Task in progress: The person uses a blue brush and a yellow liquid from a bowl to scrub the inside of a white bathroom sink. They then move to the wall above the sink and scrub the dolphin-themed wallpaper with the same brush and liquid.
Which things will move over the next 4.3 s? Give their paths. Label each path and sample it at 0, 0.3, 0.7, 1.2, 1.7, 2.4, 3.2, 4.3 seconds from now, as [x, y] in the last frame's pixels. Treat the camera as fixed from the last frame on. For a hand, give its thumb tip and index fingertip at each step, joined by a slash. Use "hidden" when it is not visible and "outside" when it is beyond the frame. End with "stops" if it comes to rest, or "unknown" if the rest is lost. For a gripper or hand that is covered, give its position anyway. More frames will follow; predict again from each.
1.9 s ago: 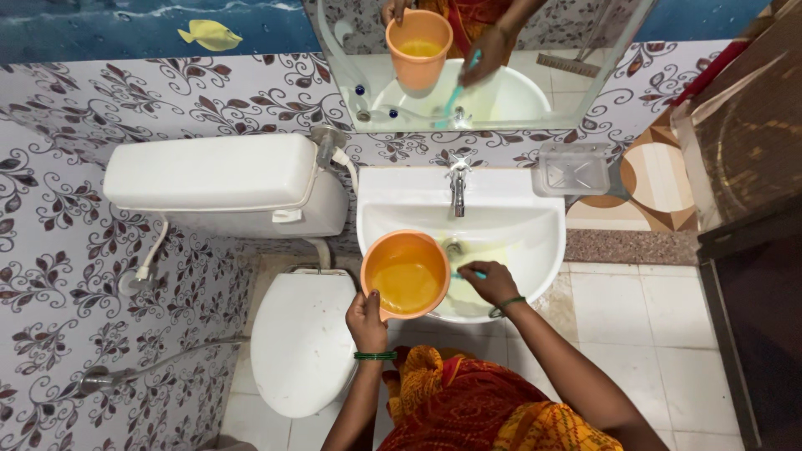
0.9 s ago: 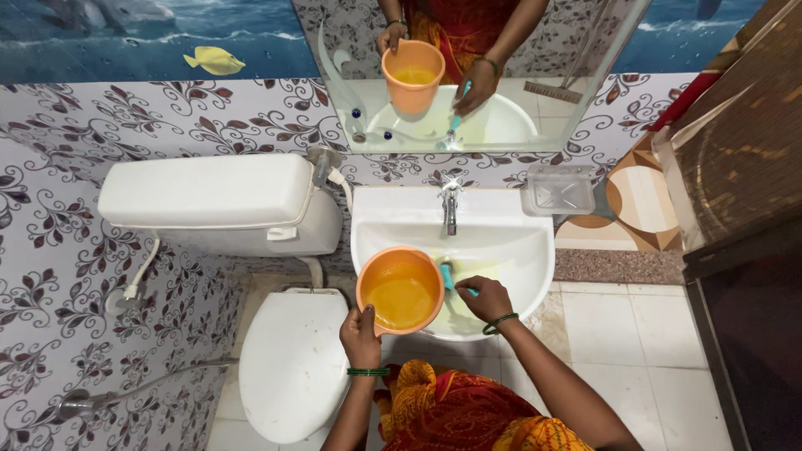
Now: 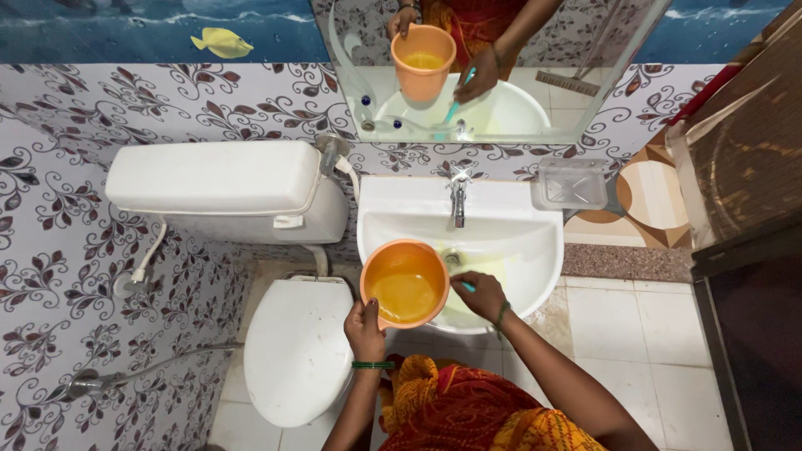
turquoise scrub brush: [455, 281] [455, 312] [457, 278] [465, 264] [500, 262] [478, 310] [458, 309] [464, 283]
right hand: [451, 283]/[451, 280] [465, 314]/[463, 310] [450, 301]/[450, 298] [472, 273]/[470, 268] [498, 284]/[495, 280] [484, 325]/[481, 322] [459, 315]/[456, 308] [468, 296]/[466, 289]

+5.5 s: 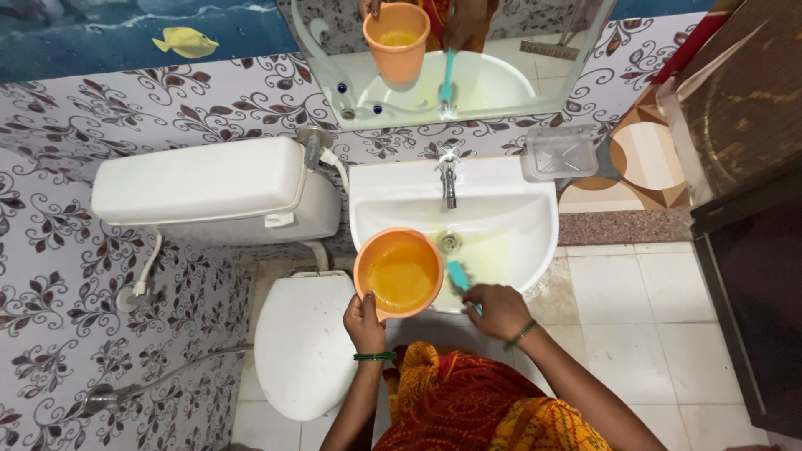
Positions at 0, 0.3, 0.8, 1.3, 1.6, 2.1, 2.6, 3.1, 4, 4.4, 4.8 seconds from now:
orange plastic mug: [399, 272] [400, 266] [399, 270] [397, 269] [399, 267] [402, 266] [411, 259] [409, 263] [406, 262] stops
turquoise scrub brush: [464, 286] [488, 235] [483, 249] [474, 258] [456, 292] [447, 289] [456, 302] [450, 294] [462, 245] [473, 245] [483, 281]
left hand: [368, 291]/[378, 303] [369, 286]/[377, 301] [368, 289]/[377, 306] [367, 288]/[376, 305] [370, 288]/[377, 305] [374, 287]/[381, 304] [388, 280]/[389, 298] [382, 283]/[381, 305] [378, 282]/[378, 302] stops
right hand: [470, 309]/[467, 303] [488, 265]/[486, 262] [479, 272]/[481, 271] [469, 275]/[470, 277] [459, 306]/[457, 303] [451, 301]/[451, 296] [467, 316]/[464, 308] [453, 309]/[452, 302] [455, 266]/[456, 262] [470, 263]/[471, 264] [480, 300]/[480, 297]

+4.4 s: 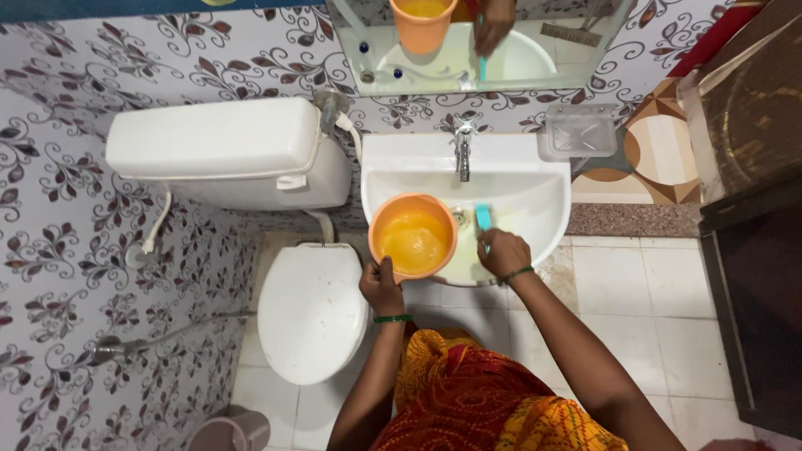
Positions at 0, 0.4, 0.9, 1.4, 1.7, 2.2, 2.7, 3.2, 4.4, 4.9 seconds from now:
turquoise scrub brush: [484, 227] [492, 263] [485, 266] [492, 264] [495, 219] [489, 224] [497, 217] [475, 229] [472, 244] [471, 241]
right hand: [479, 245]/[480, 246] [488, 281]/[488, 278] [483, 286]/[483, 283] [488, 286]/[489, 285] [486, 240]/[486, 239] [488, 241]/[489, 241] [491, 240]/[492, 242] [472, 243]/[470, 242] [478, 250]/[478, 253] [473, 251]/[472, 250]

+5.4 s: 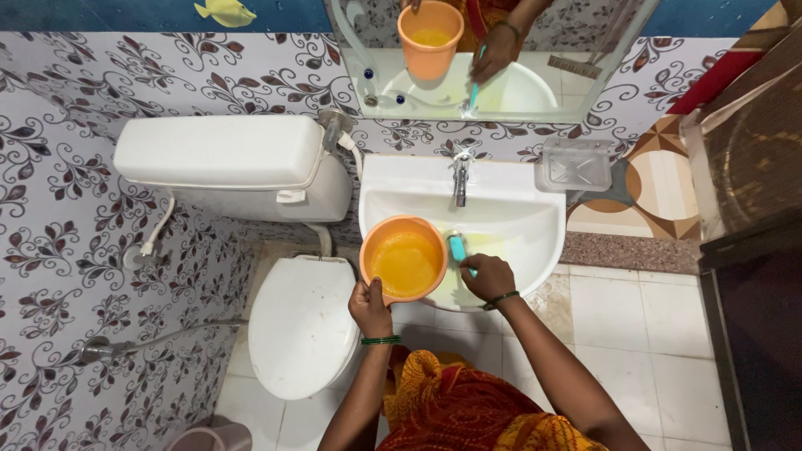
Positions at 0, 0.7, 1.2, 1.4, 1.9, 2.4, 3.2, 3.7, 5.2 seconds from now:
turquoise scrub brush: [460, 256] [463, 285] [461, 282] [464, 278] [463, 282] [464, 282] [462, 264] [472, 262] [485, 198]
right hand: [461, 271]/[460, 269] [467, 295]/[467, 292] [464, 289]/[466, 290] [461, 291]/[461, 290] [468, 294]/[467, 292] [464, 296]/[465, 295] [456, 278]/[457, 275] [462, 289]/[467, 286] [491, 235]/[488, 227]

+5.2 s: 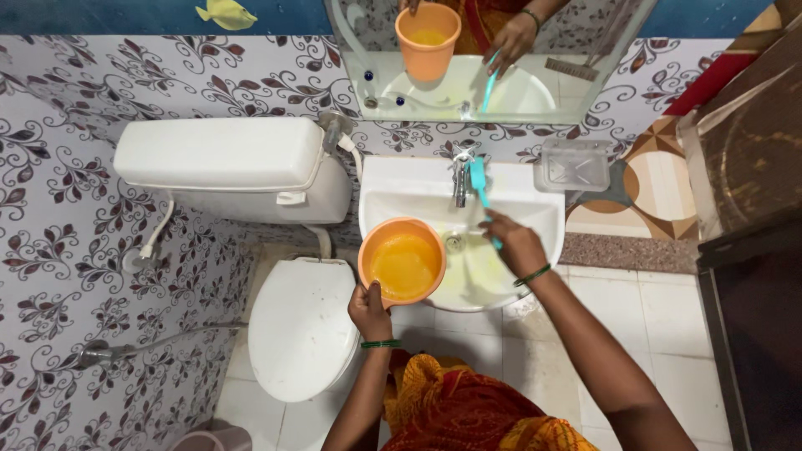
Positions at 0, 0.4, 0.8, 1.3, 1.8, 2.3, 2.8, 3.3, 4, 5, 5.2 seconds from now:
orange plastic mug: [401, 261] [402, 261] [400, 264] [402, 265] [385, 275] [374, 275] [356, 288] [354, 296] [366, 302] [381, 314] [386, 316]
turquoise scrub brush: [484, 198] [518, 189] [533, 196] [495, 297] [442, 194] [400, 205] [382, 239] [404, 256] [404, 248] [484, 265] [417, 264]
left hand: [373, 280]/[378, 296] [372, 280]/[374, 301] [371, 284]/[374, 305] [373, 286]/[375, 309] [357, 300]/[357, 324] [346, 302]/[347, 325] [330, 317]/[334, 344] [329, 329]/[335, 354] [337, 328]/[334, 355] [349, 335]/[341, 359] [354, 337]/[348, 360]
right hand: [490, 235]/[486, 227] [500, 223]/[498, 220] [529, 228]/[525, 222] [512, 332]/[504, 324] [438, 226]/[435, 221] [413, 234]/[407, 228] [410, 275]/[400, 263] [426, 273]/[417, 263] [411, 250]/[409, 245] [475, 283]/[473, 277] [423, 294]/[422, 279]

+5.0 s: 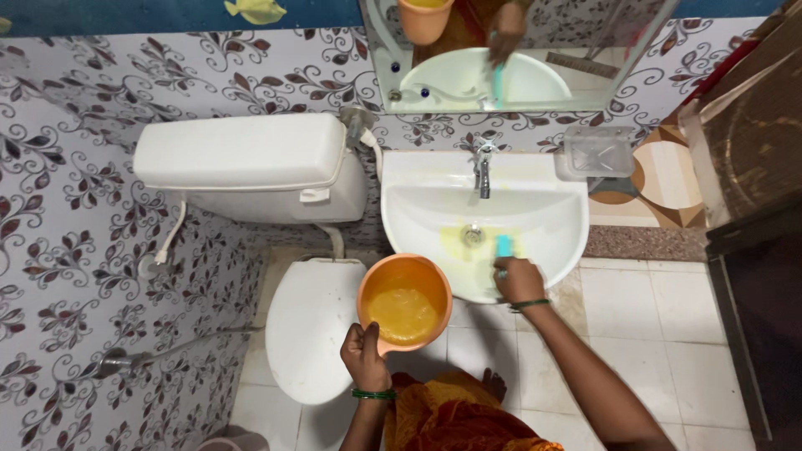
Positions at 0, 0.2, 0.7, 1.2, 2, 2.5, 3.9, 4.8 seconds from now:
orange plastic mug: [403, 302] [409, 304] [423, 295] [433, 294] [436, 288] [429, 280] [432, 276] [433, 274]
turquoise scrub brush: [504, 253] [436, 252] [478, 259] [547, 252] [469, 243] [484, 268] [563, 236] [493, 291]
left hand: [373, 323]/[366, 348] [378, 326]/[373, 349] [389, 318]/[387, 342] [400, 313]/[397, 336] [406, 310]/[406, 332] [403, 305]/[404, 328] [402, 295]/[400, 318] [401, 292]/[401, 314]
right hand: [496, 270]/[493, 265] [443, 282]/[442, 268] [486, 270]/[481, 261] [546, 281]/[540, 271] [487, 264]/[473, 258] [508, 293]/[493, 284] [584, 268]/[574, 270] [492, 299]/[485, 291]

